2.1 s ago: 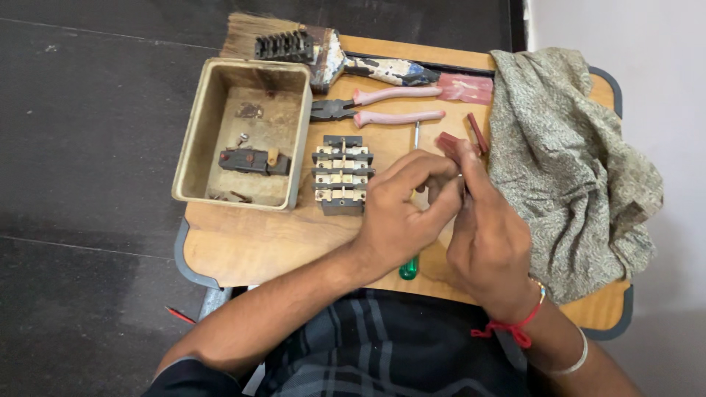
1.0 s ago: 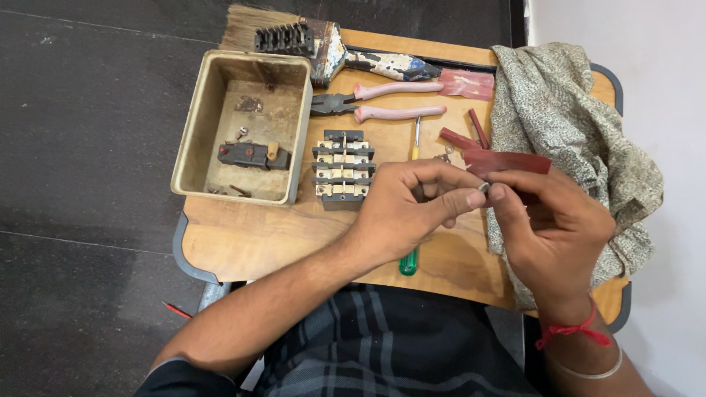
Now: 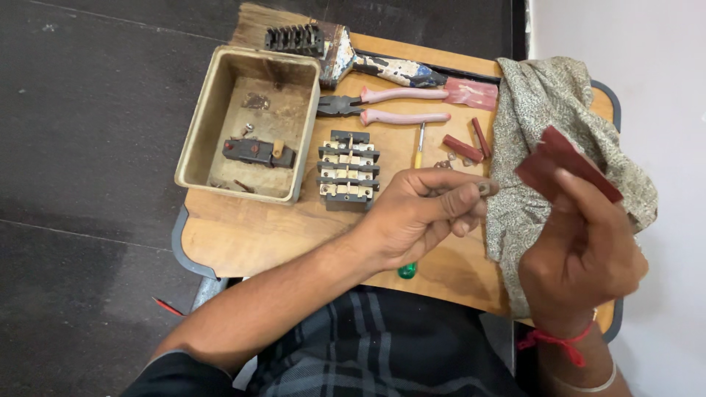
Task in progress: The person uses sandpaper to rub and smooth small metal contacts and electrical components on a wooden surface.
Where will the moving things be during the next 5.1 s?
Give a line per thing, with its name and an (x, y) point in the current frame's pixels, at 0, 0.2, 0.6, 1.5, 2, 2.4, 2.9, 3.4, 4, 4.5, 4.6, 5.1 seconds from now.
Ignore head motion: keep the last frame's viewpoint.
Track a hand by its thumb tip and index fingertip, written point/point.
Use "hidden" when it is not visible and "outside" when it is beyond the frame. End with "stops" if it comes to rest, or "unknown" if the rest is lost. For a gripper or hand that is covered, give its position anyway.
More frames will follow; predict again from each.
reddish sandpaper sheet: (557, 163) (500, 171) (498, 186) (461, 181) (468, 213) (476, 203) (474, 221) (474, 232) stops
small metal washer: (485, 189) (489, 191) hidden hidden (487, 186) (487, 174) (479, 188) hidden hidden hidden hidden hidden
left hand: (462, 191)/(488, 188) (467, 190)/(487, 192) (460, 199)/(471, 201) (466, 200)/(455, 193) (481, 202)/(475, 189) (469, 193)/(471, 194) (472, 203)/(479, 198) (478, 212)/(490, 203) (465, 215)/(482, 212) (466, 217)/(488, 206) (465, 218)/(484, 213) (468, 217)/(485, 211)
right hand: (562, 178)/(559, 169) (528, 194)/(554, 201) (487, 204)/(482, 190) (464, 226)/(473, 194) (496, 190)/(487, 184) (495, 180)/(498, 168) (487, 198)/(492, 180) (485, 204)/(489, 190) (481, 207)/(487, 195) (483, 207)/(486, 195) (483, 209)/(487, 198) (487, 209)/(491, 200)

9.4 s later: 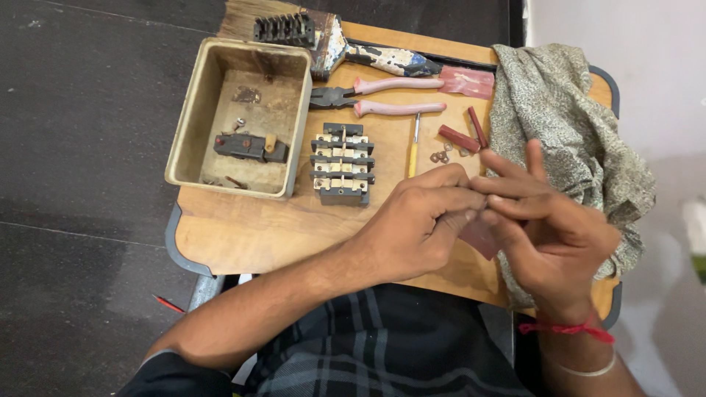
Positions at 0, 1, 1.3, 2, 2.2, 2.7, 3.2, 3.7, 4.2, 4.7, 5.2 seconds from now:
reddish sandpaper sheet: (481, 236) (489, 225) (479, 207) (477, 204) (489, 209) (491, 230) (491, 245) (485, 257) (482, 234) (489, 240) (487, 237)
small metal washer: hidden (506, 188) (503, 185) (497, 179) (501, 189) (513, 216) (502, 225) (489, 222) (512, 220) (500, 218) (495, 220)
left hand: (472, 213)/(488, 208) (478, 207)/(501, 194) (463, 186)/(482, 175) (462, 193)/(479, 180) (463, 197)/(475, 183) (473, 216)/(493, 203) (489, 225)/(507, 210) (474, 219)/(484, 221) (468, 211)/(478, 203) (480, 226)/(493, 208) (477, 225)/(481, 221)
right hand: (497, 201)/(498, 202) (511, 189)/(509, 193) (500, 185)/(503, 175) (500, 178)/(518, 165) (521, 178)/(549, 170) (514, 216)/(573, 263) (510, 219)/(553, 283) (500, 223)/(554, 222) (524, 218)/(603, 232) (512, 218)/(571, 216) (506, 224)/(537, 219)

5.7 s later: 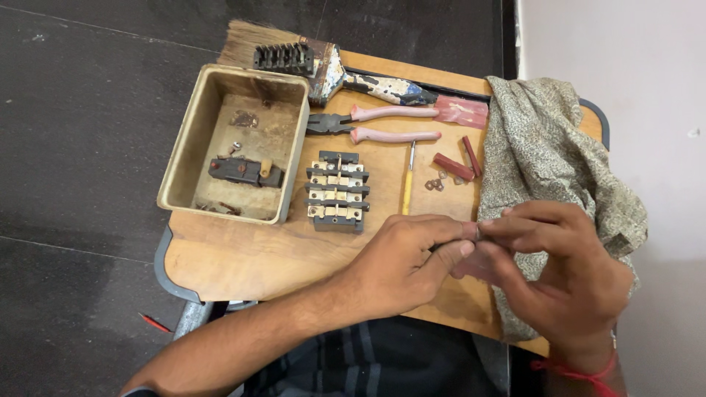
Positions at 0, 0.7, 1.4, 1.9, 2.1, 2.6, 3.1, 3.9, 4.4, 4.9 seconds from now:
reddish sandpaper sheet: (474, 259) (485, 266) (478, 268) (473, 271) (472, 271) (473, 272) (471, 269) (472, 274) (464, 273) (472, 260)
small metal washer: (479, 233) (471, 250) (480, 243) (477, 245) (476, 247) (470, 249) (473, 248) (472, 250) (465, 248) (474, 236)
left hand: (467, 246)/(477, 236) (450, 263)/(465, 264) (465, 260)/(479, 249) (463, 260)/(478, 253) (463, 262)/(473, 268) (459, 264)/(471, 263) (463, 261)/(468, 263) (466, 261)/(471, 273) (454, 261)/(460, 269) (450, 254)/(465, 247)
right hand: (490, 242)/(517, 233) (476, 266)/(512, 257) (487, 253)/(512, 242) (477, 260)/(505, 250) (475, 260)/(504, 253) (478, 262)/(506, 254) (479, 258)/(506, 248) (481, 265)/(510, 260) (469, 262)/(496, 264) (476, 252)/(500, 252)

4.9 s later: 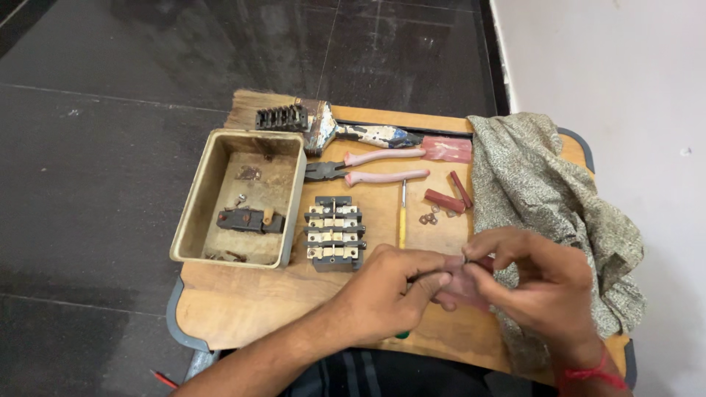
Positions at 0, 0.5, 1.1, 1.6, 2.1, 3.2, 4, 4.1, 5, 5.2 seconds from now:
small metal washer: (464, 260) (457, 270) (447, 262) (452, 256) (458, 256) (467, 255) (459, 262) (472, 254) (468, 254) (456, 263)

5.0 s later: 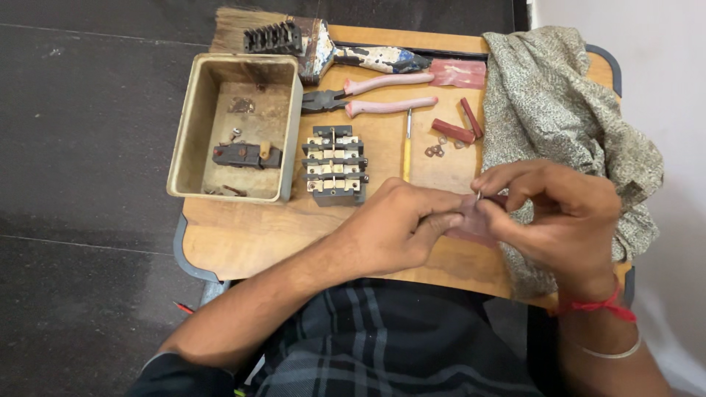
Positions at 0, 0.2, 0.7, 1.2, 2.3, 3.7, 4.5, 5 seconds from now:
reddish sandpaper sheet: (474, 221) (462, 229) (461, 225) (475, 223) (448, 252) (448, 252) hidden hidden
small metal washer: (479, 195) (465, 206) (464, 203) (478, 193) (514, 169) hidden hidden hidden
grey patterned cloth rag: (565, 142) (565, 142) (565, 142) (565, 142) (565, 142) (525, 139) stops
left hand: (455, 221)/(459, 219) (458, 222)/(464, 222) (452, 218)/(464, 216) (456, 220)/(479, 206) (504, 179)/(512, 155) (501, 197)/(507, 179) (535, 222)/(506, 212) (526, 192)/(531, 174)
right hand: (474, 206)/(502, 208) (468, 217)/(498, 216) (469, 212)/(496, 218) (486, 199)/(514, 209) (534, 166)/(547, 187) (518, 191)/(509, 185) (542, 186)/(545, 178) (547, 193)/(546, 182)

